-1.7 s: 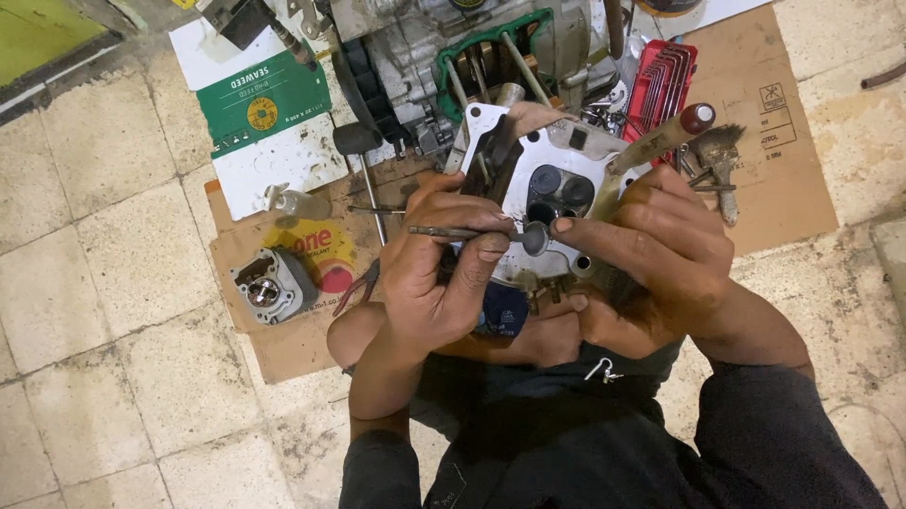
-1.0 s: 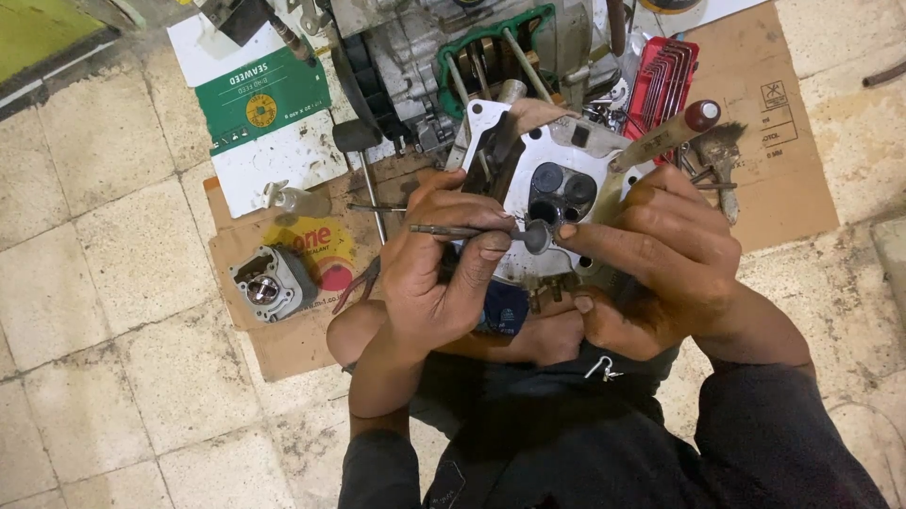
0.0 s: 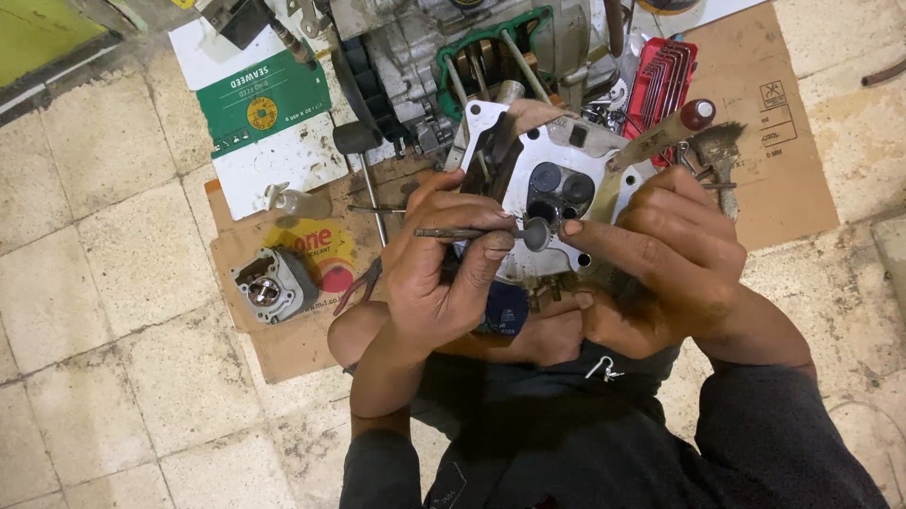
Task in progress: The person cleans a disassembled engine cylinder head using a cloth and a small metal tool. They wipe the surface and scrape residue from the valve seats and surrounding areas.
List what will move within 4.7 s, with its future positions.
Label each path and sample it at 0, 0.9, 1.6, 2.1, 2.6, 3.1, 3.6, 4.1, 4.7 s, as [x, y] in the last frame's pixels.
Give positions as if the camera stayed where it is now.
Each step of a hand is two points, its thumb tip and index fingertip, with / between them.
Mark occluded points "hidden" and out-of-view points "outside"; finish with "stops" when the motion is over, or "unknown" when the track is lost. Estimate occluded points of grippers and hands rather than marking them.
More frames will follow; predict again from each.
metal engine valve: [486, 233] [488, 233] [486, 234] [481, 230] [484, 237] [481, 236] [483, 238] [486, 240] [461, 228]
left hand: [500, 240]/[497, 223] [501, 238]/[500, 223] [499, 237]/[499, 224] [495, 235]/[492, 219] [502, 240]/[497, 222] [496, 243]/[493, 222] [496, 243]/[496, 226] [502, 245]/[499, 228] [473, 236]/[472, 212]
right hand: [582, 288]/[568, 231] [594, 301]/[563, 224] [584, 301]/[556, 226] [596, 304]/[569, 227] [595, 293]/[572, 214] [581, 297]/[561, 221] [586, 294]/[565, 227] [574, 306]/[564, 246] [566, 308]/[548, 245]

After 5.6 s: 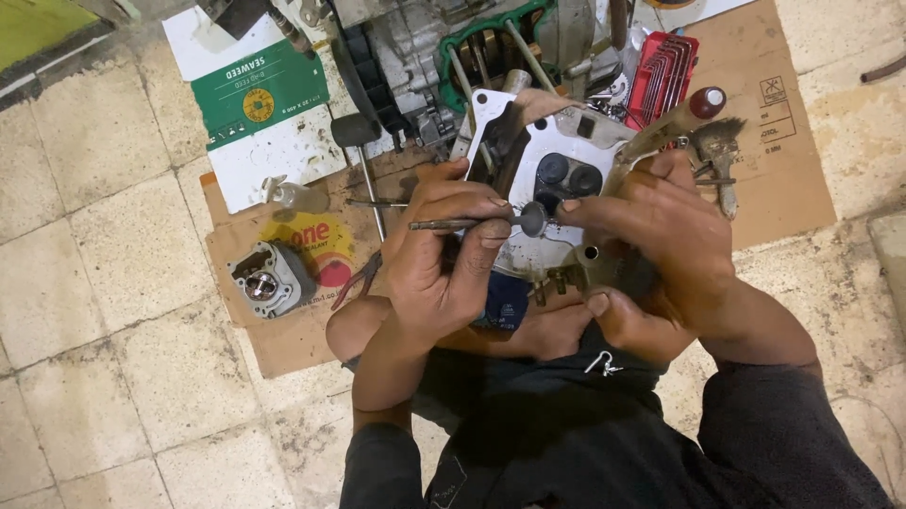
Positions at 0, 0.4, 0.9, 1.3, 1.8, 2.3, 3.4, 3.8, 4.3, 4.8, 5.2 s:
left hand: [496, 228]/[492, 208] [500, 225]/[496, 204] [495, 225]/[492, 204] [495, 223]/[489, 205] [500, 220]/[493, 199] [501, 219]/[495, 199] [491, 215]/[487, 195] [499, 219]/[492, 196] [487, 211]/[484, 197] [496, 226]/[497, 198] [497, 224]/[505, 198]
right hand: [591, 287]/[564, 220] [593, 291]/[560, 216] [593, 291]/[566, 215] [575, 297]/[558, 214] [574, 303]/[559, 201] [574, 297]/[560, 212] [589, 291]/[570, 216] [585, 303]/[557, 212] [598, 295]/[576, 217] [597, 281]/[574, 205] [590, 288]/[566, 201]

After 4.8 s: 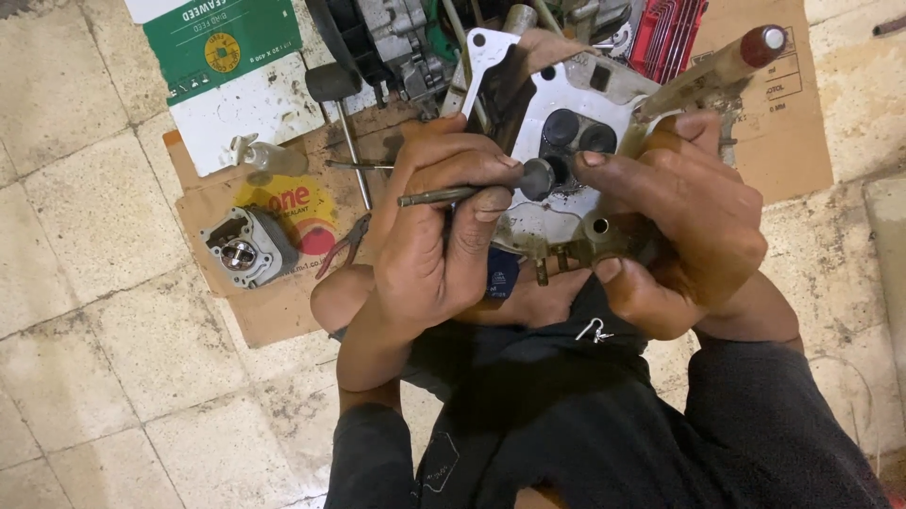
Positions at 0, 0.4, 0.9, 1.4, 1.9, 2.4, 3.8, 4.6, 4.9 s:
metal engine valve: [476, 189] [481, 188] [442, 169] [445, 170] [446, 168] [459, 169] [464, 171] [474, 169] [476, 168]
left hand: [495, 199]/[497, 164] [497, 196]/[506, 164] [445, 180]/[461, 139] [448, 178]/[460, 142] [455, 179]/[463, 141] [478, 180]/[481, 149] [474, 187]/[482, 146] [487, 180]/[491, 133] [486, 182]/[493, 138]
right hand: [609, 261]/[584, 173] [600, 269]/[576, 168] [591, 256]/[564, 175] [567, 251]/[549, 173] [569, 246]/[557, 186] [603, 240]/[580, 183] [579, 252]/[553, 184] [596, 265]/[574, 157] [594, 272]/[565, 161]

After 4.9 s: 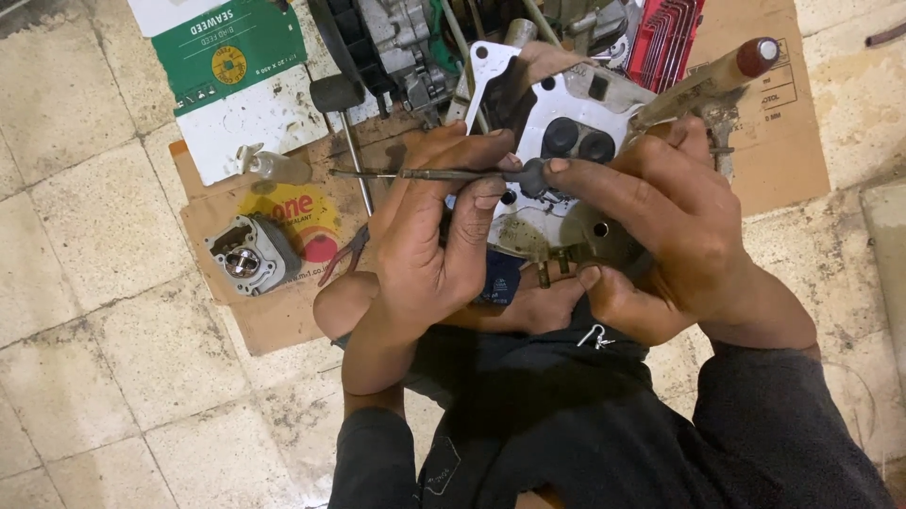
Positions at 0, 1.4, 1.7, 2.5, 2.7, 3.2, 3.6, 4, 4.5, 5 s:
metal engine valve: [477, 175] [478, 178] [471, 185] [469, 172] [470, 174] [439, 103] [487, 101] [527, 136] [512, 144] [513, 143]
left hand: [487, 188]/[493, 147] [485, 188]/[491, 149] [481, 190]/[479, 159] [482, 175]/[480, 138] [484, 175]/[478, 141] [448, 108]/[453, 80] [507, 113]/[504, 65] [560, 143]/[548, 97] [539, 153]/[530, 114] [529, 154]/[523, 118]

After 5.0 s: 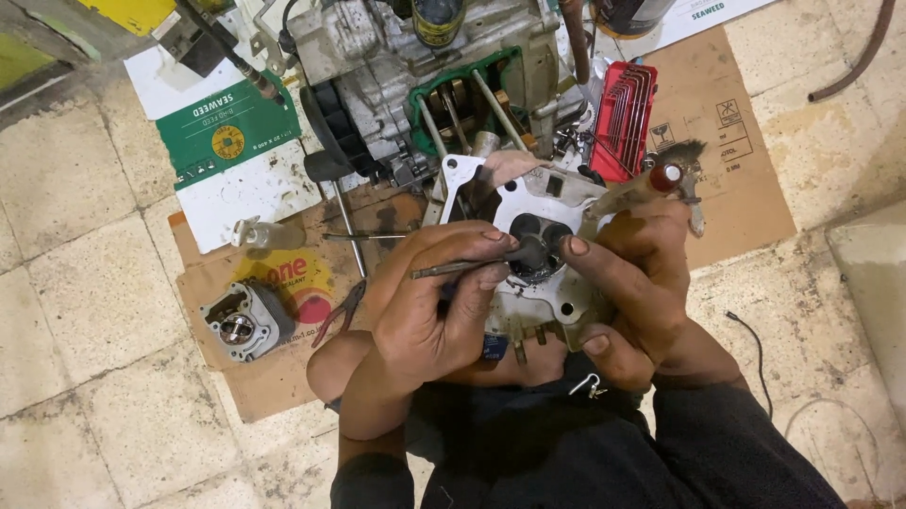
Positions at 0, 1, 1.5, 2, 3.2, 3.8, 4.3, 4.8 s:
right hand: [599, 334]/[572, 241] [587, 341]/[566, 247] [578, 338]/[551, 252] [578, 340]/[557, 250] [581, 339]/[552, 254] [578, 341]/[555, 242] [583, 339]/[565, 233] [572, 340]/[548, 239]

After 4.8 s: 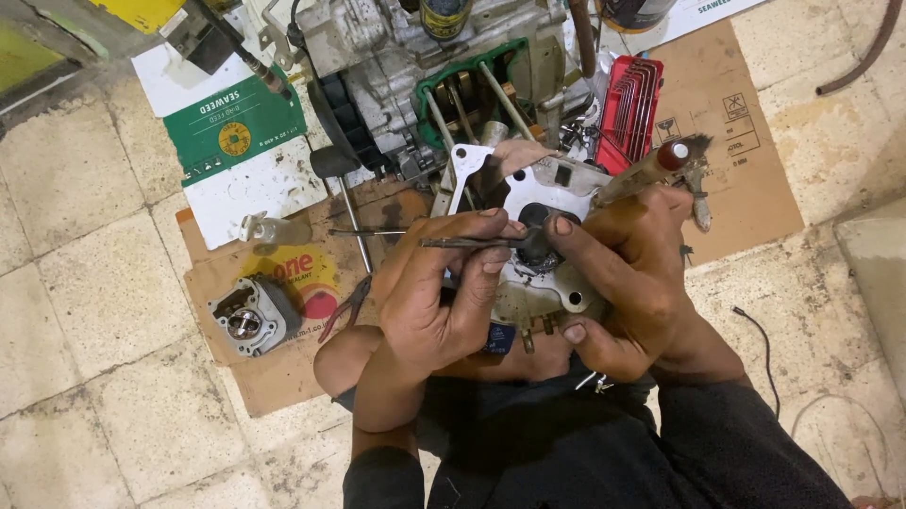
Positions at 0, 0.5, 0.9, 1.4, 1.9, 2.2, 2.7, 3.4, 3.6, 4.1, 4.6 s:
metal engine valve: [486, 243] [482, 241] [495, 240] [485, 237] [491, 242] [494, 264] [498, 258] [482, 250] [478, 252] [486, 258] [490, 268]
left hand: [493, 252]/[497, 224] [488, 250]/[488, 217] [503, 248]/[503, 219] [492, 246]/[491, 221] [496, 252]/[502, 223] [515, 252]/[514, 233] [508, 252]/[510, 229] [495, 256]/[492, 232] [481, 262]/[485, 231] [495, 260]/[502, 237] [503, 269]/[509, 246]

